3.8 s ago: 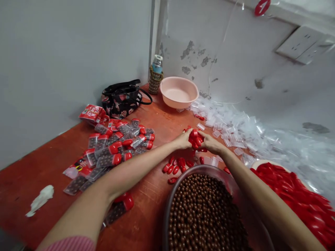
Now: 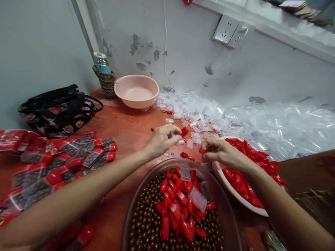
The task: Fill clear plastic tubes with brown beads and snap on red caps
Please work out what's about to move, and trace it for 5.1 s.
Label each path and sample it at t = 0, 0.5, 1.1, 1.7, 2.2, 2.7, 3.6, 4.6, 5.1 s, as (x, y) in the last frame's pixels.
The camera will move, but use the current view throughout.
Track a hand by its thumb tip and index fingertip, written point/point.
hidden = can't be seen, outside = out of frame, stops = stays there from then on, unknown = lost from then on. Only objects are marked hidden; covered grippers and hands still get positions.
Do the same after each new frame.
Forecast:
handful of red caps and clear tubes: hidden (173, 137) (167, 135) (174, 134) (179, 128) (182, 188) hidden hidden hidden
small bunch of red caps: hidden hidden hidden hidden hidden hidden (163, 147) (178, 145) (188, 144)
left hand: (180, 137)/(181, 137) (169, 145)/(168, 128) (169, 140)/(164, 122) (173, 134)/(171, 129) (176, 116)/(178, 120) (176, 138)/(181, 127) (162, 123)/(159, 129) (161, 151)/(160, 149) (179, 154)/(181, 149)
right hand: (203, 157)/(202, 153) (187, 144)/(184, 132) (167, 118)/(166, 116) (174, 144)/(172, 131) (171, 136)/(169, 125) (195, 154)/(193, 148) (186, 134)/(187, 128) (183, 159)/(177, 155) (190, 142)/(191, 146)

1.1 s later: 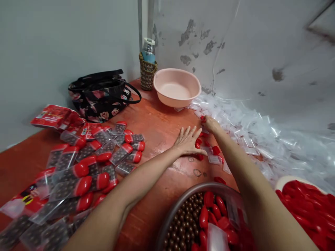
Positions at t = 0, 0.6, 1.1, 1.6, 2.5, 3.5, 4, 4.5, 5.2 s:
metal bowl of brown beads: (207, 223) (207, 223) (207, 223) (207, 223) (207, 223) (207, 223) (207, 223) (199, 240) (135, 221)
handful of red caps and clear tubes: (202, 145) (209, 146) (230, 146) (223, 235) hidden hidden hidden hidden hidden
small bunch of red caps: hidden hidden hidden hidden (198, 162) (230, 172) (258, 181) hidden hidden
left hand: (205, 153)/(201, 128) (213, 147)/(208, 140) (240, 131)/(238, 137) (246, 171)/(251, 152) (204, 132)/(197, 137) (195, 166)/(192, 162) (286, 224)/(266, 199) (191, 205)/(200, 196) (139, 200)/(142, 176)
right hand: (203, 123)/(201, 120) (210, 161)/(207, 141) (229, 160)/(221, 140) (256, 194)/(245, 180) (241, 158)/(237, 147) (223, 187)/(213, 177) (243, 169)/(241, 175) outside/(277, 242) (235, 197)/(229, 190)

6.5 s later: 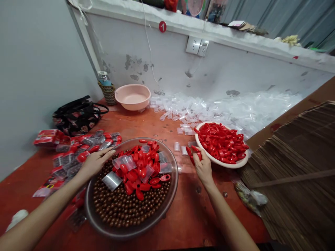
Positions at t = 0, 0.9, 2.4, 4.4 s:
left hand: (114, 152)/(114, 149) (115, 152)/(115, 148) (114, 153)/(115, 150) (108, 164)/(111, 160)
right hand: (194, 152)/(193, 146) (171, 148)/(173, 141) (177, 130)/(179, 128) (178, 138)/(171, 130)

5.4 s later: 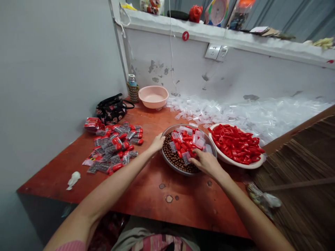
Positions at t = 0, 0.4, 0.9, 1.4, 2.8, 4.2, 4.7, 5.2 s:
clear plastic tube: (187, 158) (198, 155) (195, 155) (193, 162) (189, 154) (185, 149) (186, 154) (183, 157)
red cap: hidden hidden hidden hidden hidden (197, 156) (195, 153) (188, 156)
left hand: (165, 138)/(168, 135) (168, 145)/(166, 136) (196, 157)/(194, 153) (181, 165)/(176, 167) (189, 158)/(193, 149) (186, 151)/(187, 145) (187, 155)/(191, 151) (187, 158)/(191, 156)
right hand: (190, 158)/(192, 154) (196, 154)/(196, 150) (198, 160)/(195, 149) (198, 165)/(193, 160) (198, 157)/(192, 151) (194, 152)/(198, 150) (194, 154)/(193, 143) (191, 159)/(187, 157)

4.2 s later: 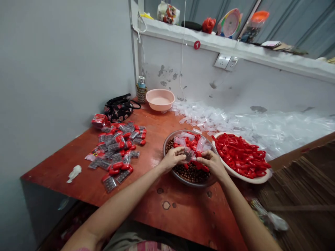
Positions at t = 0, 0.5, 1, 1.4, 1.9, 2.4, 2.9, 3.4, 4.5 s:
clear plastic tube: (187, 154) (188, 159) (185, 161) (184, 158) (185, 161) (183, 160) (143, 137) hidden hidden
red cap: (199, 162) (198, 159) (191, 161) (194, 160) (192, 161) (189, 159) (150, 134) hidden hidden
clear plastic tube: hidden hidden hidden hidden hidden hidden (174, 153) (173, 150) (186, 164)
left hand: (189, 156)/(190, 150) (189, 160)/(194, 157) (189, 164)/(194, 161) (186, 156)/(191, 151) (189, 162)/(194, 157) (188, 160)/(192, 156) (146, 138)/(147, 133) (152, 141)/(155, 135) (183, 157)/(187, 159)
right hand: (197, 158)/(201, 156) (197, 159)/(196, 149) (193, 165)/(189, 163) (198, 162)/(197, 149) (195, 159)/(188, 156) (191, 157)/(187, 156) (197, 149)/(195, 147) (173, 152)/(174, 146) (189, 170)/(187, 166)

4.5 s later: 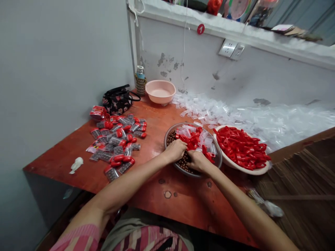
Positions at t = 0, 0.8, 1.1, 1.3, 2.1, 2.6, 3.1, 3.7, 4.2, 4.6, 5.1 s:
clear plastic tube: (187, 156) (192, 151) (193, 156) (194, 155) (179, 140) (186, 147) (188, 149) (189, 151) (190, 149) (187, 153) (185, 149)
red cap: hidden hidden hidden hidden (188, 151) (198, 152) (196, 152) (196, 150) (201, 147) (193, 152) (199, 149)
left hand: (185, 150)/(188, 151) (192, 153)/(196, 149) (191, 159)/(197, 156) (191, 156)/(197, 153) (180, 138)/(180, 134) (188, 145)/(191, 143) (190, 148)/(192, 145) (191, 150)/(194, 148) (190, 149)/(195, 147) (191, 153)/(196, 150) (188, 146)/(192, 142)
right hand: (190, 162)/(188, 158) (196, 156)/(194, 147) (196, 162)/(195, 160) (200, 163)/(199, 161) (189, 150)/(188, 149) (197, 153)/(198, 152) (196, 156)/(195, 161) (197, 153)/(194, 147) (201, 149)/(198, 141) (196, 157)/(190, 150) (201, 150)/(198, 141)

